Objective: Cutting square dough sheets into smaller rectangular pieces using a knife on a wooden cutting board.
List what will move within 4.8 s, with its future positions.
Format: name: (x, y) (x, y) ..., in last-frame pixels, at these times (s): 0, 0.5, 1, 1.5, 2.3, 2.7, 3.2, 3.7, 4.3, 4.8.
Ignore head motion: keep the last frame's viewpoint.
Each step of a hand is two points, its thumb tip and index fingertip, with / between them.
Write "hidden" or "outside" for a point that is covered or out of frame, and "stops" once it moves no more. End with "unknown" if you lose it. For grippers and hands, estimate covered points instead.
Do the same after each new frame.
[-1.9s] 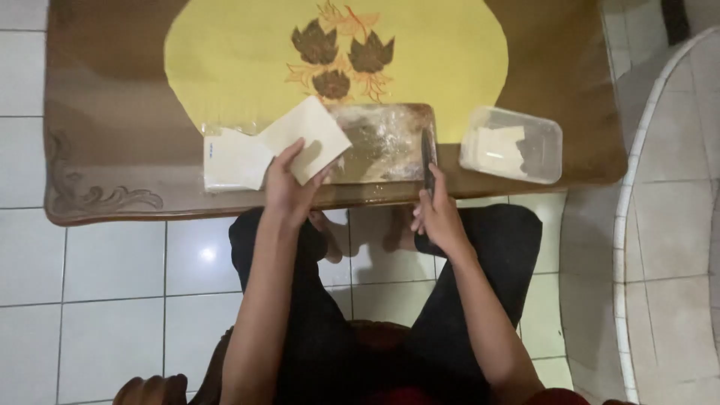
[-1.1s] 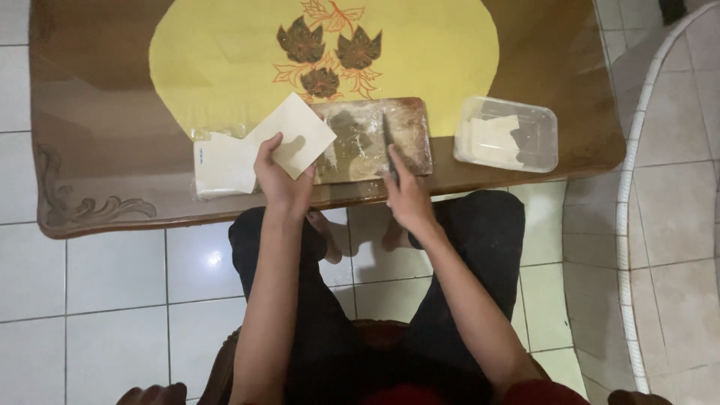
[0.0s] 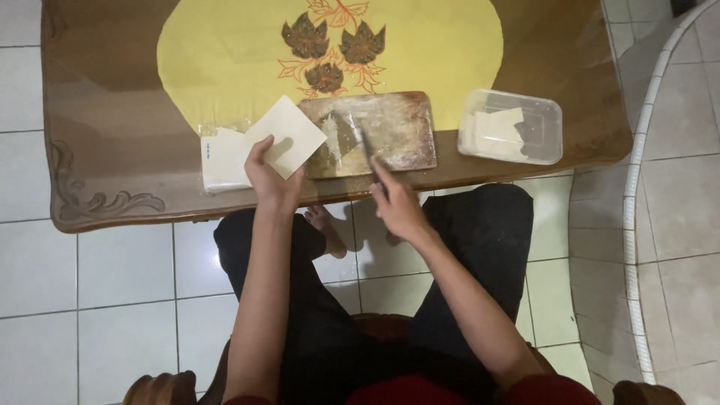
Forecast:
dark-handled kitchen knife: (374, 169) (368, 172) (354, 163) (398, 170) (363, 178) (380, 169) (374, 170) (362, 169) (399, 171) (398, 178)
right hand: (376, 187)/(372, 159) (363, 184)/(369, 156) (351, 177)/(351, 149) (391, 178)/(399, 152) (357, 190)/(363, 163) (374, 179)/(382, 152) (369, 179)/(374, 151) (358, 182)/(357, 152) (394, 182)/(395, 156) (397, 192)/(393, 164)

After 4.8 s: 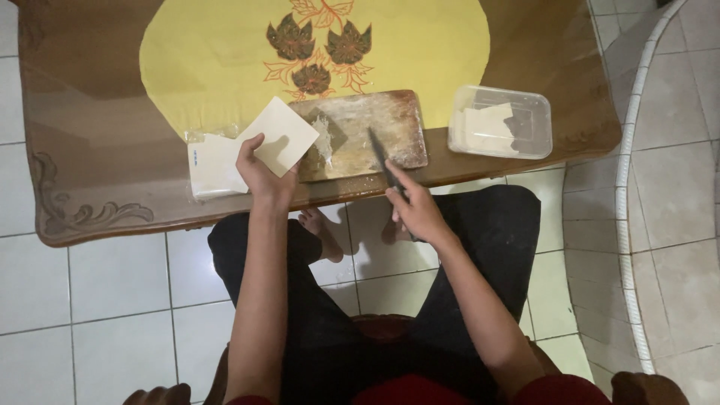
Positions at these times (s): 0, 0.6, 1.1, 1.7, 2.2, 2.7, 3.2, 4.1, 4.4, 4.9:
dark-handled kitchen knife: (390, 178) (424, 159) (404, 167) (392, 168) (382, 176) (358, 175) (400, 172) (344, 187) (361, 182) (388, 194)
right hand: (390, 192)/(385, 164) (418, 166)/(424, 137) (402, 177)/(401, 149) (388, 178)/(392, 151) (378, 189)/(383, 162) (352, 187)/(360, 158) (395, 186)/(403, 157) (340, 202)/(343, 173) (354, 193)/(360, 161) (381, 205)/(392, 176)

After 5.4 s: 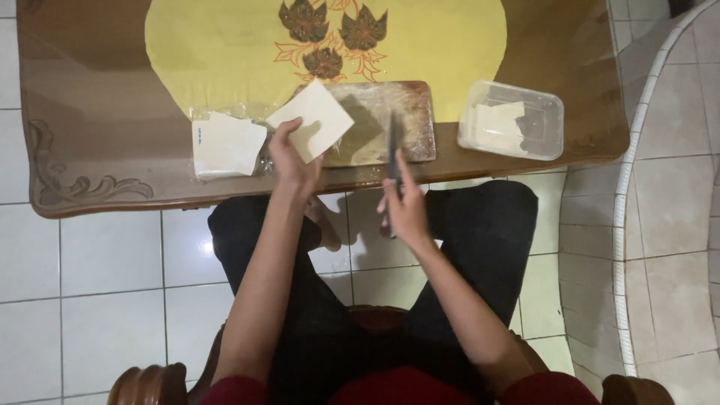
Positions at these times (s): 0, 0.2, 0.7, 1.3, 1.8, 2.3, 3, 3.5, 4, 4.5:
dark-handled kitchen knife: (394, 169) (424, 162) (430, 159) (424, 160) (419, 170) (408, 166) (396, 154) stops
stack of pale dough sheets: (312, 120) (355, 124) (384, 121) stops
left hand: (303, 120)/(300, 111) (356, 117)/(349, 114) (389, 126)/(383, 92) (391, 130)/(387, 81) (375, 136)/(377, 112) (381, 141)/(386, 109) (378, 140)/(383, 120) (379, 144)/(386, 120) stops
right hand: (388, 179)/(401, 151) (417, 175)/(431, 147) (424, 174)/(437, 145) (418, 176)/(428, 144) (412, 178)/(419, 149) (404, 178)/(405, 148) (391, 169)/(394, 136) stops

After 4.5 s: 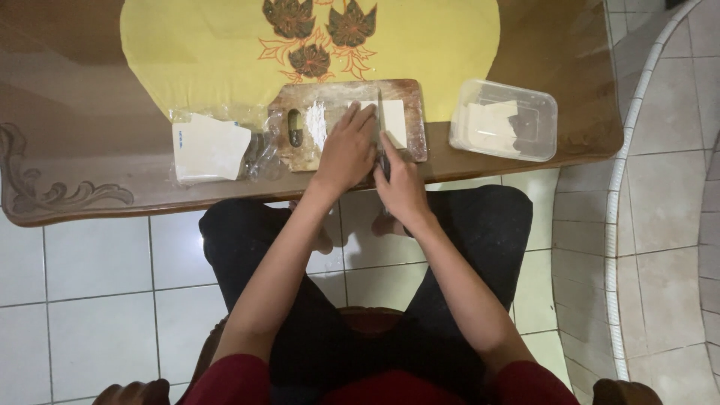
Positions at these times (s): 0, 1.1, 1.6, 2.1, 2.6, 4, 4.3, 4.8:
dark-handled kitchen knife: (384, 153) (382, 145) (381, 146) (379, 148) (380, 152) (380, 165) (382, 160) (384, 170)
left hand: (370, 147)/(375, 119) (369, 147)/(377, 119) (365, 142)/(376, 121) (365, 142)/(376, 121) (367, 143)/(377, 119) (369, 152)/(376, 135) (362, 154)/(374, 134) (368, 155)/(376, 145)
right hand: (377, 170)/(379, 134) (381, 158)/(382, 124) (379, 161)/(380, 128) (380, 163)/(381, 129) (377, 165)/(379, 134) (380, 179)/(381, 148) (381, 172)/(382, 139) (383, 184)/(383, 154)

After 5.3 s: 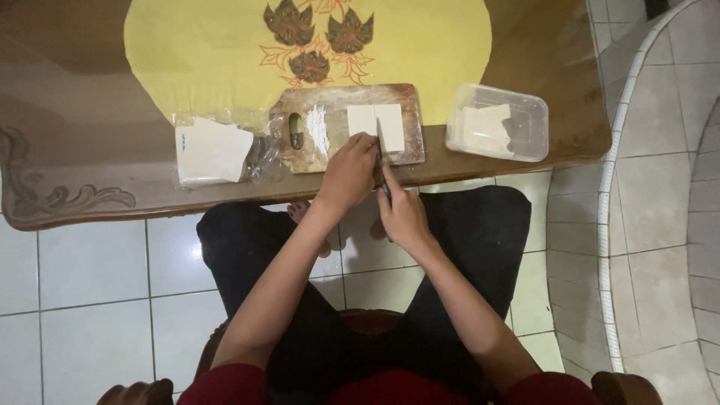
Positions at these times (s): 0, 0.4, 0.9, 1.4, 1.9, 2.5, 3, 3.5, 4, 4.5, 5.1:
dark-handled kitchen knife: (382, 178) (382, 176) (384, 183) (388, 202) (388, 203) (387, 191) (383, 175) (421, 146) (416, 163) (417, 153) (419, 151)
left hand: (365, 165)/(374, 151) (363, 164)/(373, 150) (359, 168)/(372, 148) (358, 165)/(374, 146) (353, 148)/(362, 133) (368, 146)/(362, 109) (366, 147)/(362, 114) (364, 147)/(363, 110) (364, 121)/(363, 74) (368, 141)/(367, 79) (381, 136)/(366, 88)
right hand: (382, 193)/(383, 162) (382, 191)/(382, 162) (381, 196)/(383, 165) (383, 214)/(384, 183) (385, 221)/(385, 188) (382, 205)/(384, 174) (377, 187)/(381, 154) (411, 154)/(422, 120) (404, 170)/(412, 138) (410, 163)/(417, 132) (413, 158)/(419, 129)

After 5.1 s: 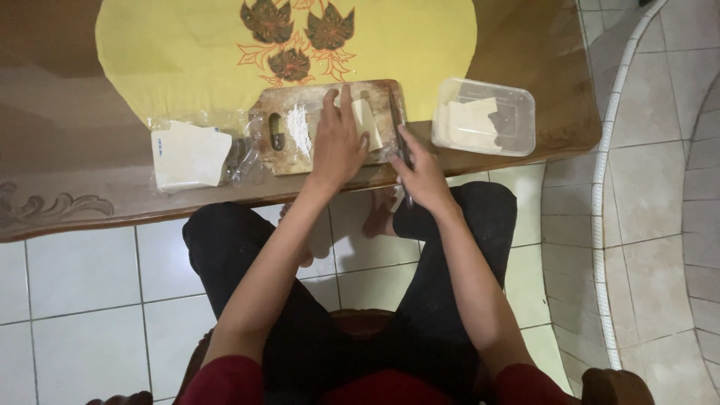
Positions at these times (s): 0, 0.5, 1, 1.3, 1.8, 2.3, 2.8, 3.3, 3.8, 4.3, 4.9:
dark-handled kitchen knife: (402, 149) (387, 144) (404, 134) (410, 135) (412, 153) (409, 154) (402, 155) (399, 160) (409, 158) (400, 159) (398, 159)
left hand: (363, 133)/(344, 85) (357, 136)/(342, 86) (387, 149)/(362, 95) (371, 161)/(381, 103) (356, 153)/(355, 116) (360, 153)/(347, 129) stops
right hand: (396, 156)/(402, 125) (381, 166)/(387, 128) (398, 149)/(410, 111) (405, 149)/(417, 113) (405, 165)/(414, 130) (404, 167)/(413, 130) (399, 171)/(410, 128) (392, 179)/(400, 134) (401, 173)/(411, 131) (396, 179)/(407, 135) (392, 180)/(407, 136)

